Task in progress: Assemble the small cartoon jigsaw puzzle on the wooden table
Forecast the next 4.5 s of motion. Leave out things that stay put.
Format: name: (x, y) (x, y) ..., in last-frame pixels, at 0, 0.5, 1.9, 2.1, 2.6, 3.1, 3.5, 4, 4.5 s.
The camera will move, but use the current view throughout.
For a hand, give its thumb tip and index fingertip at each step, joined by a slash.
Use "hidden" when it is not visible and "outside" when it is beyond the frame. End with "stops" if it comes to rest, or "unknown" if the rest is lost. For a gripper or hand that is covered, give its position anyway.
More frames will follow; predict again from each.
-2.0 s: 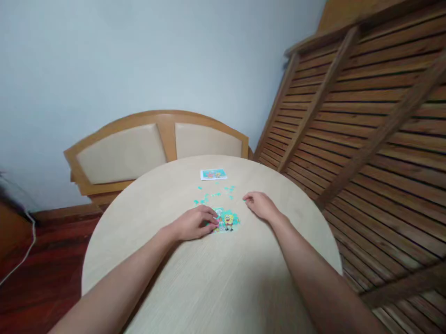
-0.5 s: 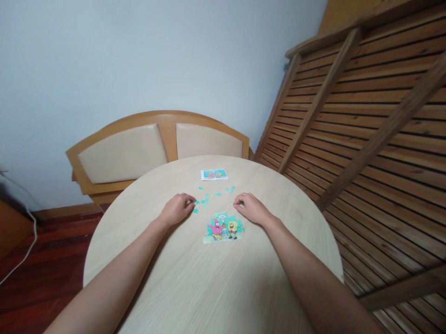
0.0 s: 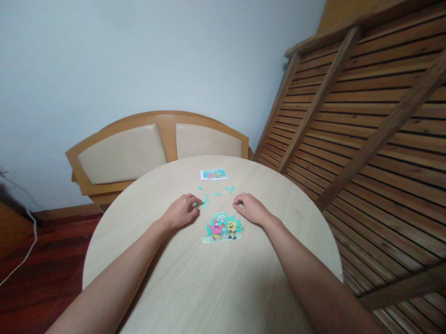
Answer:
teal green puzzle piece: (197, 212) (197, 211) (206, 225) (207, 226) (207, 227) (207, 227) (208, 227) (207, 227) hidden
left hand: (197, 209)/(201, 205) (195, 213)/(198, 212) (206, 224)/(211, 225) (207, 225)/(210, 227) (208, 229)/(208, 231) (207, 228)/(209, 230) (208, 227)/(210, 230) (207, 225)/(210, 223) (195, 208)/(198, 201)
right hand: (235, 206)/(234, 206) (235, 206)/(234, 206) (224, 228)/(220, 210) stops

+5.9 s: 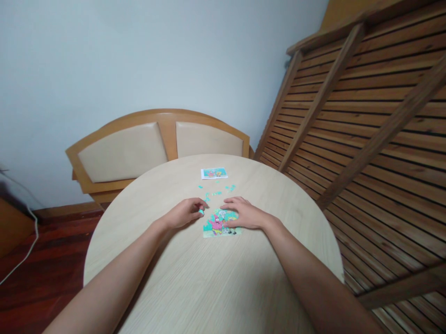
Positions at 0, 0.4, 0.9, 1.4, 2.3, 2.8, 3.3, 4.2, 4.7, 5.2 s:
teal green puzzle piece: (201, 212) (213, 210) (236, 208) (238, 218) (235, 219) hidden hidden hidden hidden hidden
left hand: (203, 215)/(207, 210) (215, 213)/(213, 201) (226, 242)/(235, 224) (215, 233)/(225, 224) (216, 233)/(225, 223) (216, 234)/(226, 225) (216, 224)/(222, 223) (197, 208)/(200, 198) (197, 209)/(200, 205) (220, 235)/(226, 223)
right hand: (223, 228)/(220, 209) (216, 216)/(212, 208) (235, 209)/(232, 206) (238, 217)/(234, 215) (239, 220)/(234, 219) (244, 202)/(241, 203) (237, 204)/(234, 200) (242, 201)/(235, 194) (233, 205)/(225, 193) (234, 209)/(229, 208)

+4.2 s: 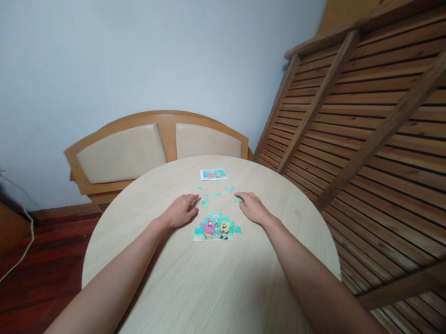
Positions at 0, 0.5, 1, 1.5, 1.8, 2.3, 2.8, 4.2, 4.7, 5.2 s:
partly assembled cartoon jigsaw puzzle: (217, 228) (217, 228) (214, 224) (210, 216) stops
pale green puzzle piece: hidden hidden (230, 207) (233, 210) (233, 212) (233, 215) (231, 218) (224, 221) hidden hidden
left hand: (197, 209)/(200, 199) (197, 209)/(200, 206) (220, 235)/(225, 224) (215, 227)/(220, 216) (215, 228)/(220, 216) (215, 228)/(220, 216) (215, 228)/(220, 216) (215, 228)/(221, 216) (213, 224)/(218, 216) (191, 208)/(191, 206)
right hand: (241, 202)/(234, 195) (233, 206)/(224, 194) (233, 210)/(228, 208) (235, 211)/(230, 206) (235, 213)/(232, 209) (237, 217)/(233, 211) (234, 220)/(231, 214) (226, 223)/(225, 222) (227, 224)/(221, 217) (227, 224)/(221, 218)

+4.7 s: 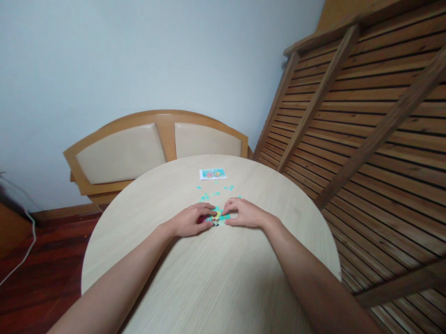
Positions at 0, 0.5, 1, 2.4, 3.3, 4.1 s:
pale green puzzle piece: hidden hidden hidden (219, 213) (224, 220) (224, 221)
left hand: (212, 223)/(218, 215) (190, 207)/(190, 206) (190, 208)/(192, 208) (217, 212)/(216, 212) (216, 227)/(221, 221) (217, 226)/(221, 221)
right hand: (226, 223)/(220, 217) (226, 224)/(220, 218) (223, 224)/(218, 216) (219, 213)/(219, 212) (229, 221)/(226, 220) (229, 221)/(227, 222)

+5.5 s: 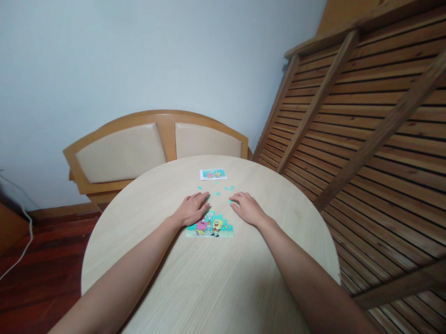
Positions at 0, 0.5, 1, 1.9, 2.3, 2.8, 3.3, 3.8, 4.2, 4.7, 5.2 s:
partly assembled cartoon jigsaw puzzle: (210, 225) (210, 225) (210, 225) (222, 231) stops
turquoise puzzle piece: hidden (192, 195) (194, 202) (201, 215) stops
turquoise puzzle piece: (227, 188) (227, 188) (227, 188) (227, 188) (227, 188) (227, 188) (227, 188) (227, 188) (226, 192) (225, 197) (224, 201)
left hand: (209, 204)/(210, 194) (190, 200)/(192, 194) (192, 205)/(197, 200) (202, 209)/(202, 209) (200, 205)/(204, 201) (196, 204)/(201, 202) (202, 205)/(202, 207) (201, 206)/(203, 205) (201, 205)/(200, 206) (199, 214)/(201, 206) (200, 216)/(203, 214)
right hand: (232, 204)/(229, 200) (229, 206)/(225, 202) (215, 228)/(211, 213) (228, 218)/(225, 213) (238, 204)/(233, 196) (236, 206)/(230, 202) (236, 207)/(230, 202) (234, 206)/(230, 202) (224, 194)/(221, 189) (222, 190)/(214, 184) (224, 202)/(220, 199)

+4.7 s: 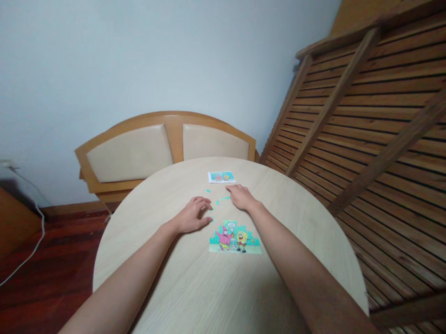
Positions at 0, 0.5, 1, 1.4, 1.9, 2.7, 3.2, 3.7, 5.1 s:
turquoise puzzle piece: (237, 202) (236, 208) (224, 215) (222, 216) (222, 216) (222, 216) (221, 217) stops
left hand: (211, 220)/(212, 211) (212, 222)/(214, 220) (213, 220)/(214, 218) (213, 219)/(214, 218) (213, 218)/(214, 217) (214, 216)/(215, 216) (215, 216)/(215, 216) (215, 216)/(219, 215) (211, 218)/(214, 216)
right hand: (232, 194)/(224, 188) (236, 208)/(231, 205) (225, 215)/(219, 208) (222, 216)/(220, 212) (222, 216)/(222, 213) (222, 216)/(223, 212) (220, 217)/(221, 213) (229, 210)/(227, 211) (230, 229)/(227, 222)

